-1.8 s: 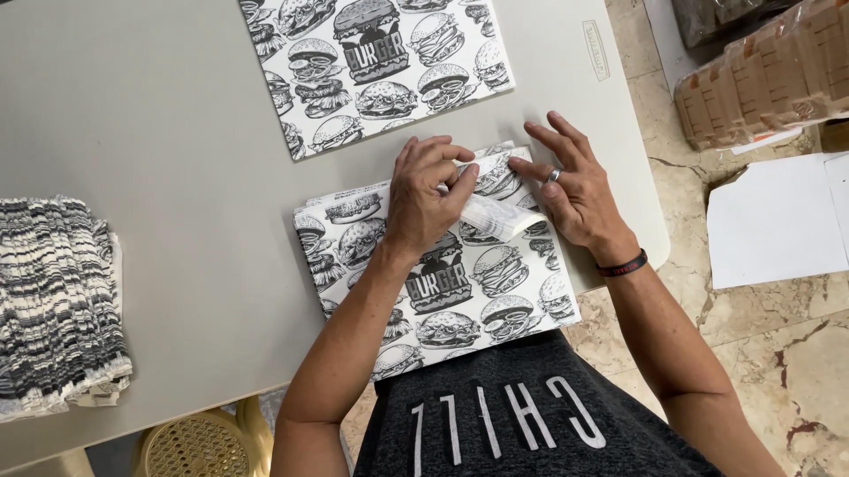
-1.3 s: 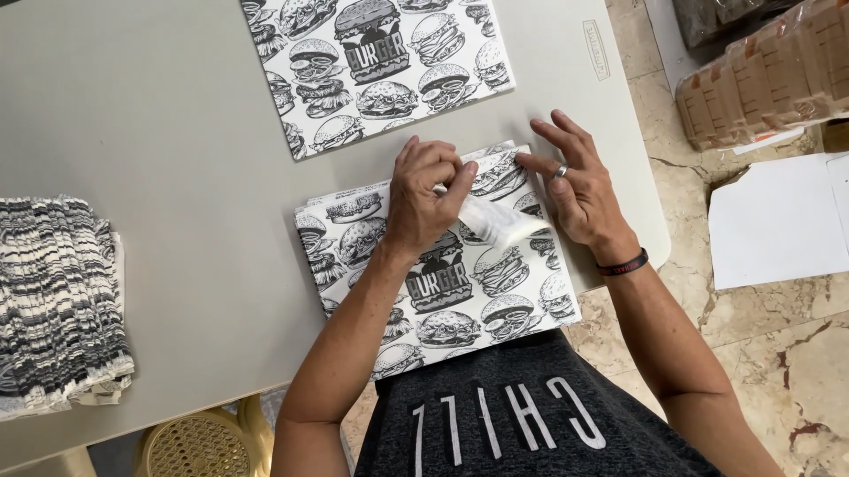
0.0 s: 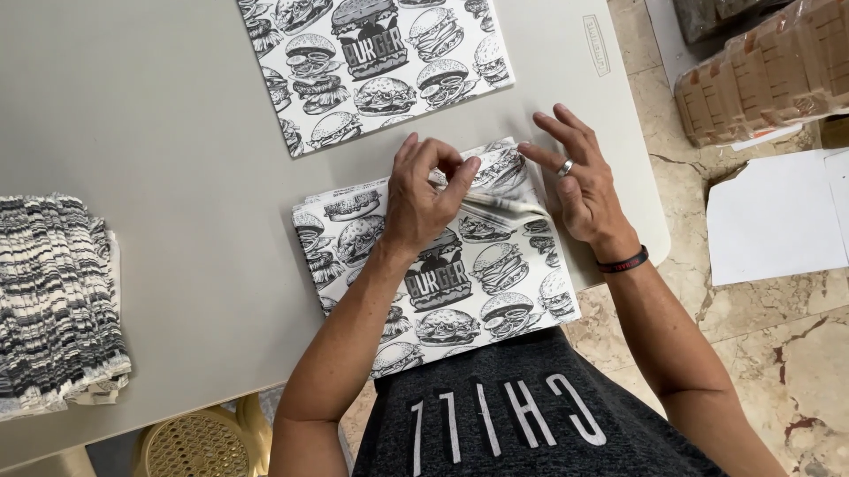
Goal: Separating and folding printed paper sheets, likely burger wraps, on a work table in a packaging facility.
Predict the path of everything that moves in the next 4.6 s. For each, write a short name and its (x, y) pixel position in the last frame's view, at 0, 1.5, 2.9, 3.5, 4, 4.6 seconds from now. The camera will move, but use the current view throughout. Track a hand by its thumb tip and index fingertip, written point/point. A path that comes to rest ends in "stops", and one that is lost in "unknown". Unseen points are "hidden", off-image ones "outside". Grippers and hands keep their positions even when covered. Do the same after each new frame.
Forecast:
left hand: (477, 162)/(458, 181) (480, 178)/(476, 167) (463, 198)/(472, 197) (466, 176)/(461, 176) (469, 173)/(458, 200) (483, 178)/(454, 199)
right hand: (563, 187)/(517, 150) (513, 176)/(520, 182) (516, 177)/(521, 180) (538, 209)/(513, 214) (541, 172)/(517, 147) (536, 186)/(505, 157)

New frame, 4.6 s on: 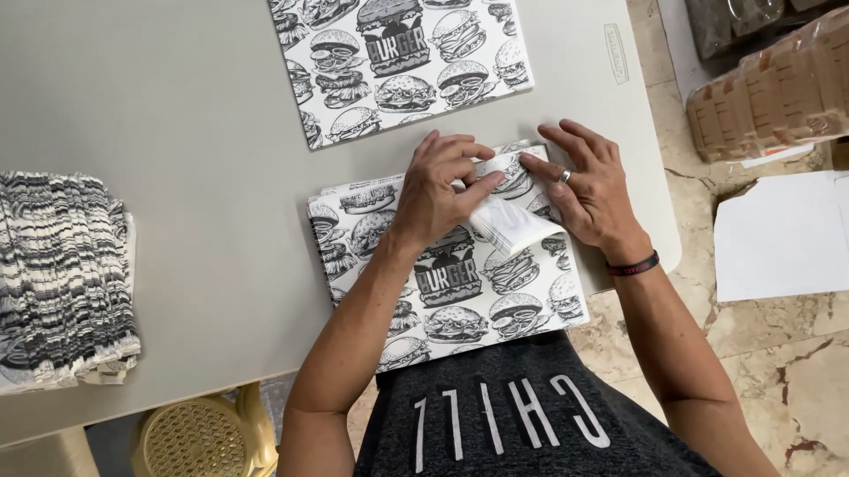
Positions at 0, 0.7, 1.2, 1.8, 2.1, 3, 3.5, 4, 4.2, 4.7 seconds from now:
left hand: (500, 176)/(471, 196) (500, 171)/(479, 197) (498, 168)/(478, 178) (496, 168)/(471, 193) (495, 162)/(477, 181) (495, 167)/(472, 187) stops
right hand: (553, 186)/(523, 156) (564, 177)/(535, 153) (580, 176)/(540, 148) (555, 186)/(525, 160) (576, 178)/(539, 148) (576, 182)/(538, 148) (560, 185)/(527, 161) (572, 178)/(536, 154) (563, 181)/(530, 157) (578, 181)/(539, 145)

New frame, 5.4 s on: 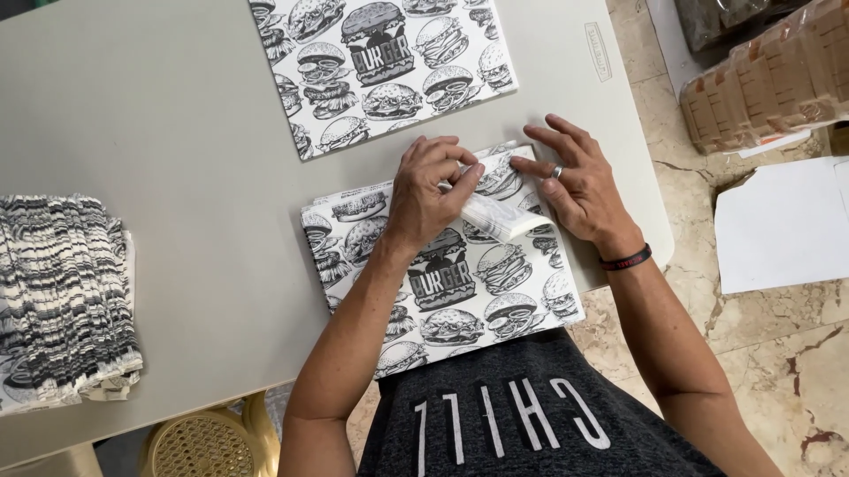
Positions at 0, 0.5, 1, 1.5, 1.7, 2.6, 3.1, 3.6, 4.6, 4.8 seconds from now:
batch of burger-print paper sheets: (440, 266) (441, 265) (442, 266) (442, 264) (442, 266) (441, 266) (441, 265) (438, 271) (438, 251) (425, 201)
left hand: (483, 168)/(459, 195) (481, 168)/(458, 192) (481, 166)/(461, 198) (481, 163)/(462, 180) (477, 164)/(457, 194) (480, 165)/(459, 182) (468, 173)/(470, 183) (377, 222)/(324, 163) (321, 282)/(291, 248) (313, 263)/(305, 242)
right hand: (544, 183)/(513, 160) (564, 178)/(524, 145) (554, 176)/(521, 157) (558, 182)/(521, 151) (558, 177)/(522, 154) (561, 184)/(525, 139) (546, 226)/(524, 165) (543, 206)/(532, 197) (592, 234)/(573, 217) (582, 199)/(572, 191)

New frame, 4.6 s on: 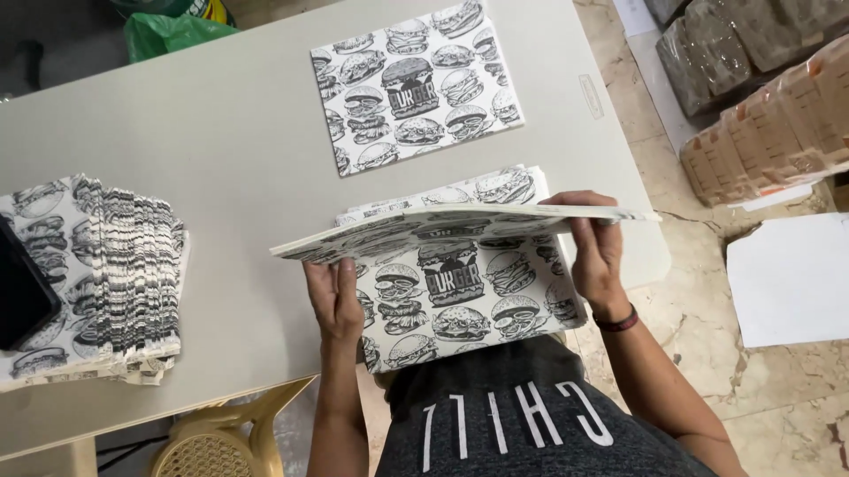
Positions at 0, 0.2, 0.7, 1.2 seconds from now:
batch of burger-print paper sheets: (454, 232) (445, 192) (416, 63) (418, 69)
left hand: (351, 262)/(330, 230) (346, 245)/(341, 227) (332, 95)/(328, 82) (345, 90)/(341, 77)
right hand: (584, 215)/(569, 203) (577, 192)/(568, 184) (513, 30)/(517, 32) (503, 37)/(513, 41)

